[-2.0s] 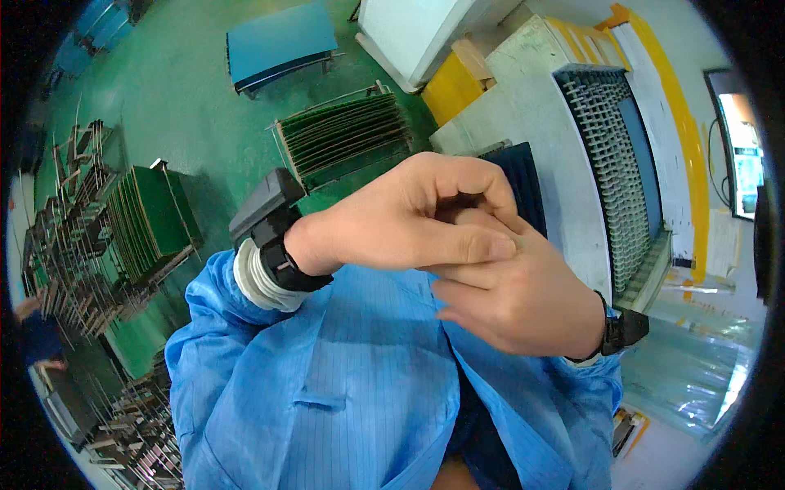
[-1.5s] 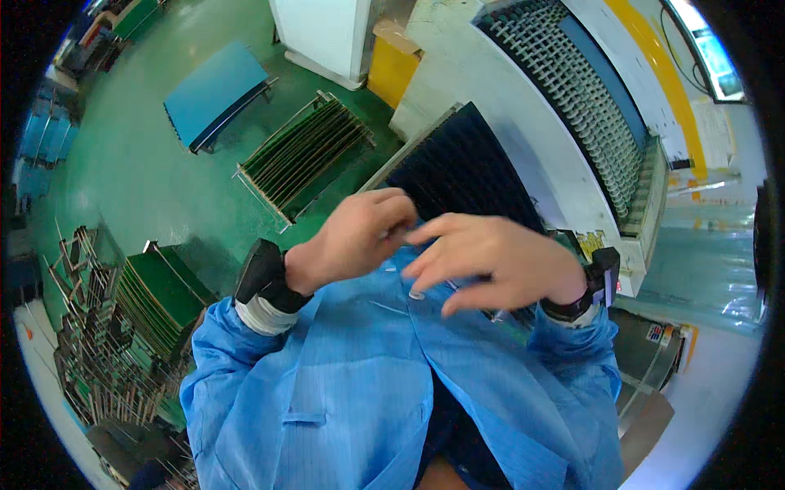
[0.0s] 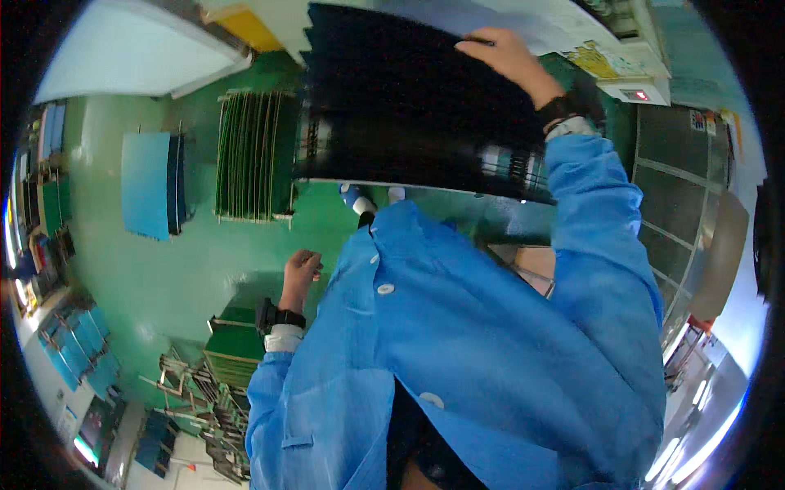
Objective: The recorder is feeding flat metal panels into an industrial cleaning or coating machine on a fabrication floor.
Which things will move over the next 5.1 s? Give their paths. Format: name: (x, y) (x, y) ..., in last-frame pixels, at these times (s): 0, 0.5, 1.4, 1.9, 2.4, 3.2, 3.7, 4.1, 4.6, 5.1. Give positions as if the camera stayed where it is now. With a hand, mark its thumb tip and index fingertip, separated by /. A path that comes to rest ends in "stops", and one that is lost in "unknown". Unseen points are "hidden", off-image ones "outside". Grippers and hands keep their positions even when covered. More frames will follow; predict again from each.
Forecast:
blue metal panel: (423, 67) (437, 85) outside outside outside outside outside stops
left hand: (319, 256)/(319, 257) (301, 248)/(301, 249) (291, 218)/(293, 218) (297, 233)/(296, 233) (307, 248)/(306, 250) (311, 252)/(310, 254) (301, 247)/(299, 247) (307, 203)/(306, 203) (344, 204)/(342, 200) (392, 199)/(397, 188)
right hand: (462, 48)/(465, 40) (457, 63)/(459, 59) unknown

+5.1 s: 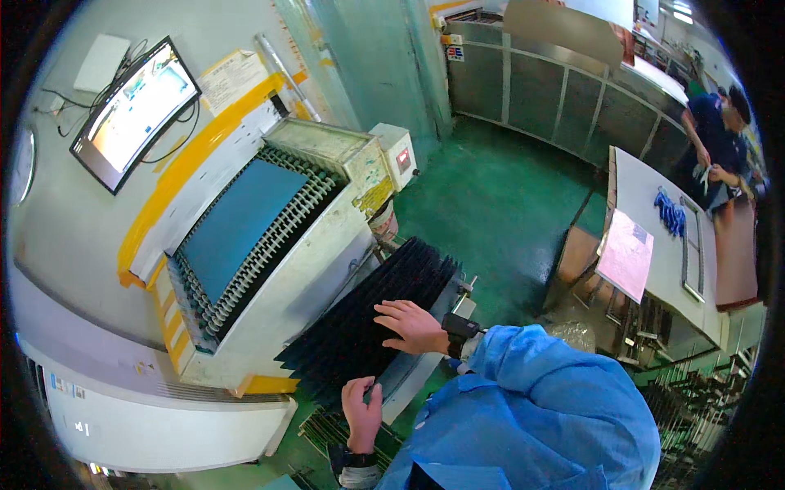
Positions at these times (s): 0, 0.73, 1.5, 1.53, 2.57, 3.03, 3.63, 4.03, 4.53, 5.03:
left hand: (377, 387)/(372, 382) (389, 390)/(376, 379) (441, 362)/(435, 354) (442, 365)/(437, 358) (469, 308)/(472, 307) (518, 238)/(520, 237) (554, 195)/(555, 198) (542, 162)/(544, 165) (496, 117)/(498, 119) (456, 91)/(458, 93)
right hand: (387, 343)/(378, 318) (393, 353)/(380, 329) (453, 362)/(446, 356) (454, 361)/(449, 357) (584, 289)/(576, 296) (622, 285)/(619, 288) (625, 284)/(621, 291) (595, 227)/(590, 239) (550, 172)/(547, 175) (507, 116)/(501, 115)

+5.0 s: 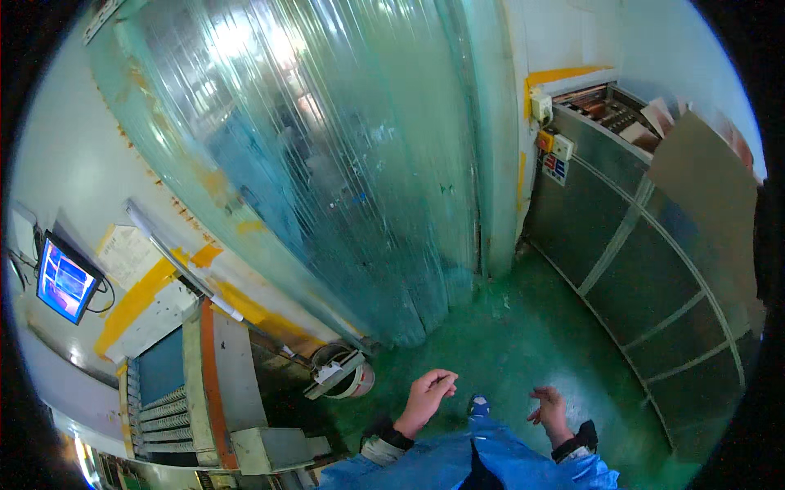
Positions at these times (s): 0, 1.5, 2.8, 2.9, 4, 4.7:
clear plastic strip curtain: (331, 165) (288, 171) (261, 184) (261, 187) (334, 186) (318, 206)
left hand: (450, 378)/(454, 378) (372, 245)/(345, 237) (368, 251)/(344, 261) (369, 252)/(345, 263) (403, 381)/(382, 391) (396, 362)/(376, 371)
right hand: (540, 402)/(535, 391) (362, 150)/(359, 149) (329, 213)/(324, 213) (328, 214)/(323, 214) (351, 206)/(356, 207) (352, 219)/(364, 227)

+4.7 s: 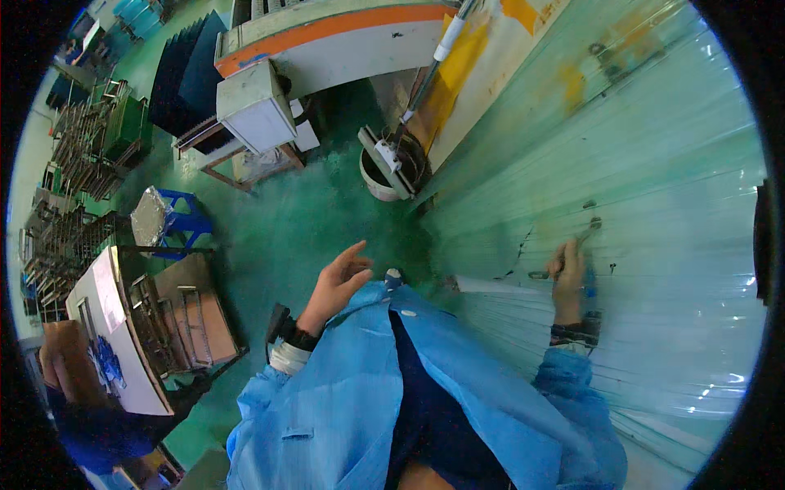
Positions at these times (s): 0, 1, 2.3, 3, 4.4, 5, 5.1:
blue metal panel: hidden hidden hidden hidden (230, 41) (251, 44) (253, 45)
clear plastic strip curtain: (607, 233) (584, 215) hidden hidden hidden hidden hidden
left hand: (367, 274)/(362, 244) (340, 276)/(336, 252) (155, 274)/(156, 268) (140, 160)/(144, 154) (160, 93)/(170, 94) (163, 82)/(173, 82) (162, 76)/(168, 78)
right hand: (573, 242)/(559, 255) (533, 282)/(539, 274) (191, 150)/(194, 155) (205, 61)/(216, 59) (238, 47)/(247, 55) (254, 61)/(263, 62) (256, 63)/(267, 57)

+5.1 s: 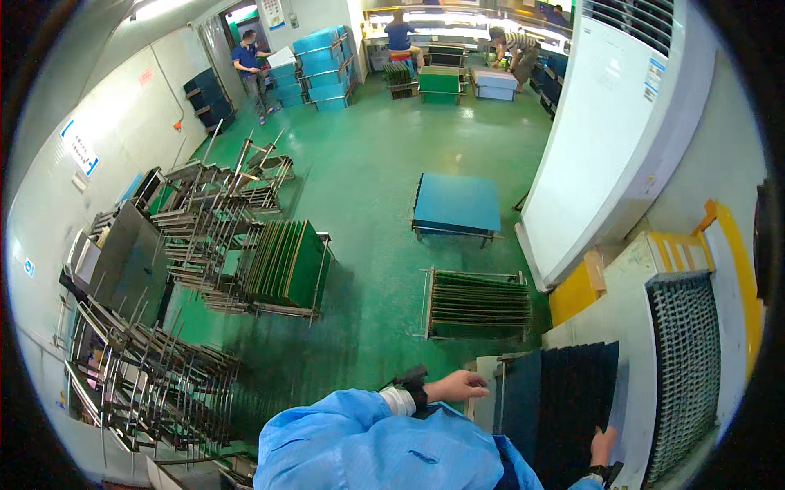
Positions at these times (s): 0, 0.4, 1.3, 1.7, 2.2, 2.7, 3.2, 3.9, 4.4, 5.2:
blue metal panel: (604, 407) (605, 400) (704, 388) (696, 375) (703, 368) (706, 360) stops
left hand: (485, 395)/(483, 390) (452, 366)/(450, 366) (472, 375)/(470, 374) (463, 374)/(459, 372) (464, 377)/(461, 376) (462, 383)/(457, 381) (465, 390)/(458, 387) (472, 378)/(467, 378) (456, 374)/(452, 375) (449, 385)/(444, 385)
right hand: (595, 430)/(604, 425) (628, 433)/(642, 426) (683, 452)/(680, 456) (682, 405)/(680, 403) (680, 389)/(685, 389) (680, 379)/(689, 378) (683, 373)/(691, 374) (591, 419)/(593, 421) (590, 424)/(596, 429) (589, 425)/(592, 431)

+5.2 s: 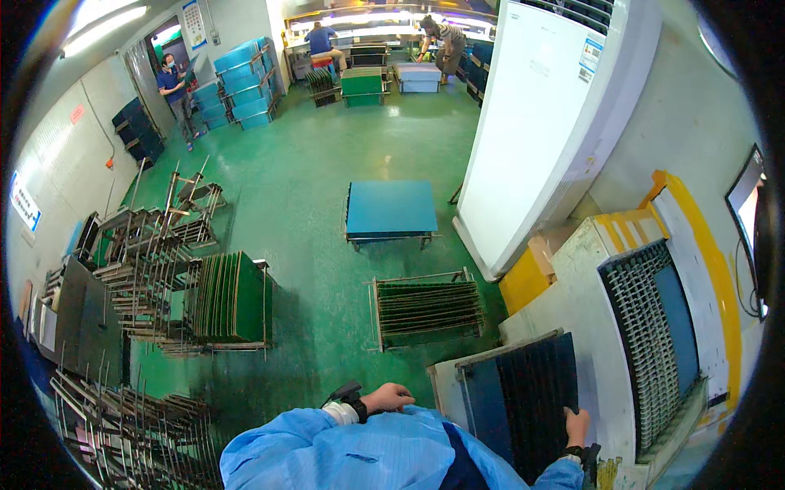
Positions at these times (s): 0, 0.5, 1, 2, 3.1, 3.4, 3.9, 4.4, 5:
blue metal panel: (562, 398) (544, 407) (641, 401) (647, 362) (650, 359) (654, 353) (660, 354) (655, 349) (655, 349)
left hand: (414, 401)/(410, 400) (419, 404)/(415, 402) (436, 405)/(431, 403) (439, 399)/(434, 397) (442, 406)/(436, 403) (437, 403)/(433, 400) (437, 399)/(433, 396) (437, 400)/(433, 398) (424, 406)/(419, 403)
right hand: (566, 410)/(571, 414) (566, 417)/(574, 414) (660, 442)/(674, 431) (617, 399)/(611, 400) (627, 398)/(617, 396) (627, 386)/(613, 383) (631, 384)/(622, 376) (569, 408)/(565, 408) (554, 415)/(558, 415)

